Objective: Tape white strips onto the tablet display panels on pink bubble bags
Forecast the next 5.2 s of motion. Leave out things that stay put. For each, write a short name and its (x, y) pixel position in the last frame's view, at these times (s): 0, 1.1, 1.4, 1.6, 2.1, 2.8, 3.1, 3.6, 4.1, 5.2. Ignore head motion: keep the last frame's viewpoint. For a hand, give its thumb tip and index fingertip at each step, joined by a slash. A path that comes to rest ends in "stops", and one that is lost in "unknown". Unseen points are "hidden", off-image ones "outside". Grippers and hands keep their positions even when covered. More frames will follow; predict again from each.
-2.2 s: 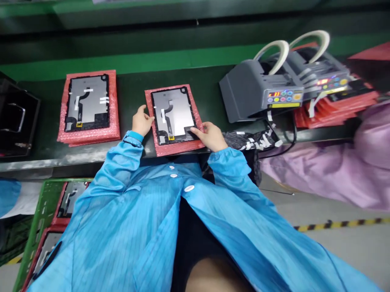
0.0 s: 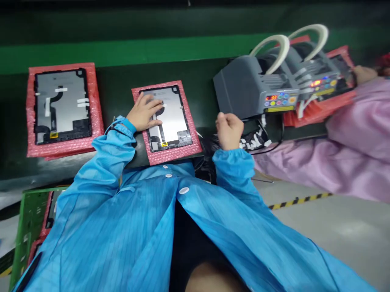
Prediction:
white tape strip: (263, 119) (298, 115) (298, 114) (283, 108) (215, 93) (196, 98) (195, 99) (196, 100) (185, 112) (179, 113)
white tape strip: hidden (268, 117) (264, 116) (244, 119) (190, 115) (183, 116) stops
left hand: (161, 122)/(162, 109) (171, 159)/(167, 162) (169, 162)/(163, 164) (187, 144)/(181, 141) (186, 115)/(179, 119) (178, 115)/(175, 119) (178, 115)/(175, 119) (176, 111)/(173, 109) (178, 110)/(176, 113) (177, 113)/(173, 112)
right hand: (216, 110)/(216, 123) (278, 118)/(287, 125) (265, 121)/(291, 125) (246, 120)/(274, 120) (196, 114)/(210, 104) (185, 116)/(198, 105) (186, 118)/(198, 105) (186, 112)/(196, 107) (187, 108)/(190, 113) (183, 111)/(185, 113)

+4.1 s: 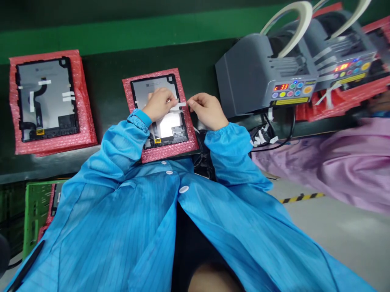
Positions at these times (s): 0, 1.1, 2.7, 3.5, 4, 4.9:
tablet display panel on pink bubble bag: (160, 114) (160, 114) (60, 104) (48, 103) stops
white tape strip: (181, 105) (177, 106) (66, 95) stops
left hand: (174, 102)/(173, 106) (173, 106)/(169, 105) (24, 113)/(23, 108) (159, 116)/(160, 106) (169, 103)/(169, 99) (164, 88)/(165, 91)

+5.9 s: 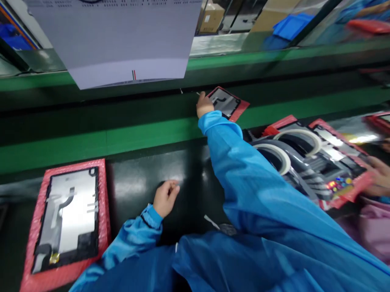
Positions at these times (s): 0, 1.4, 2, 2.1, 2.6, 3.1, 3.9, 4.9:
tablet display panel on pink bubble bag: (225, 104) (168, 211) stops
white tape strip: (198, 93) (161, 193) (161, 194) (160, 194) hidden hidden (161, 194) (161, 194)
white tape strip: hidden (287, 235) (287, 235) (287, 235) (287, 235) (311, 236) (276, 233) (196, 185)
white tape strip: hidden hidden hidden hidden hidden hidden (237, 223) (185, 197)
left hand: (178, 188)/(178, 185) (157, 205)/(158, 199) (170, 209)/(162, 192) (171, 211)/(162, 192) (180, 212)/(171, 192) (189, 219)/(187, 204) (219, 228)/(212, 212) (180, 201)/(178, 204)
right hand: (203, 104)/(203, 94) (165, 188)/(166, 194) (164, 190)/(165, 193) (162, 189)/(167, 188) (269, 227)/(261, 237) (308, 234)/(301, 237) (247, 238)/(258, 219) (183, 196)/(191, 184)

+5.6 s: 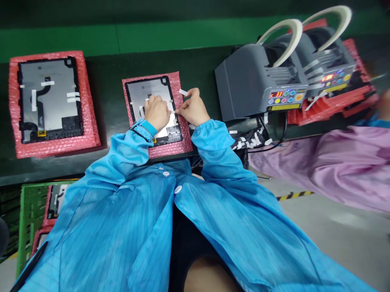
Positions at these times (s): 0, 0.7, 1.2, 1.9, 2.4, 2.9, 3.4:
white tape strip: (183, 92) (176, 103) (173, 105) (173, 107) (173, 107) (171, 110) (171, 110)
left hand: (170, 111)/(167, 113) (168, 103)/(166, 106) (166, 103)/(163, 106) (168, 105)/(164, 110) (168, 106)/(163, 106) (129, 110)/(124, 112) (133, 115)/(132, 115)
right hand: (168, 106)/(180, 95) (174, 99)/(179, 107) (172, 101)/(178, 105) (171, 104)/(174, 107) (178, 103)/(176, 106) (186, 109)/(182, 102) (168, 104)/(175, 106)

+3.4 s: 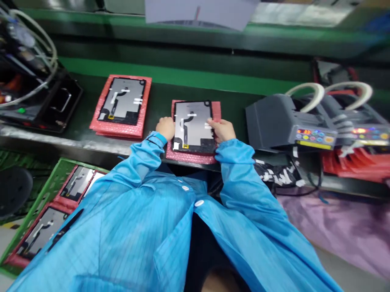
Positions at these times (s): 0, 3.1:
stack of display panels on pink bubble bags: (118, 135) (89, 188)
tablet display panel on pink bubble bag: (194, 128) (80, 184)
left hand: (173, 123)/(170, 124) (74, 199)/(73, 199)
right hand: (205, 121)/(211, 124) (89, 181)/(87, 179)

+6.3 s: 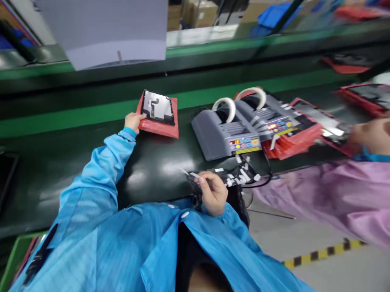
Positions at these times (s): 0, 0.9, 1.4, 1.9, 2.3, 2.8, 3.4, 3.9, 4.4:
tablet display panel on pink bubble bag: (158, 111) (141, 163) stops
white tape strip: (185, 172) (132, 153) (132, 153) hidden hidden hidden (136, 154) hidden hidden
white tape strip: hidden (230, 162) (230, 162) (230, 162) (235, 156) (257, 158) (227, 155) (167, 146) (163, 145)
white tape strip: hidden hidden hidden hidden hidden (240, 156) (204, 161) (160, 157) (159, 157)
left hand: (145, 115)/(139, 115) (130, 151)/(132, 150) (140, 158)/(139, 152) (141, 161)/(140, 150) (145, 158)/(145, 149) (143, 154)/(145, 149) (169, 161)/(168, 157) (156, 156)/(154, 159) (157, 154)/(152, 157)
right hand: (200, 177)/(197, 181) (145, 147)/(144, 150) (144, 148)/(144, 151) (164, 148)/(171, 153) (242, 153)/(233, 162) (258, 159)/(252, 162) (207, 160)/(225, 157) (160, 155)/(173, 148) (158, 155)/(166, 147)

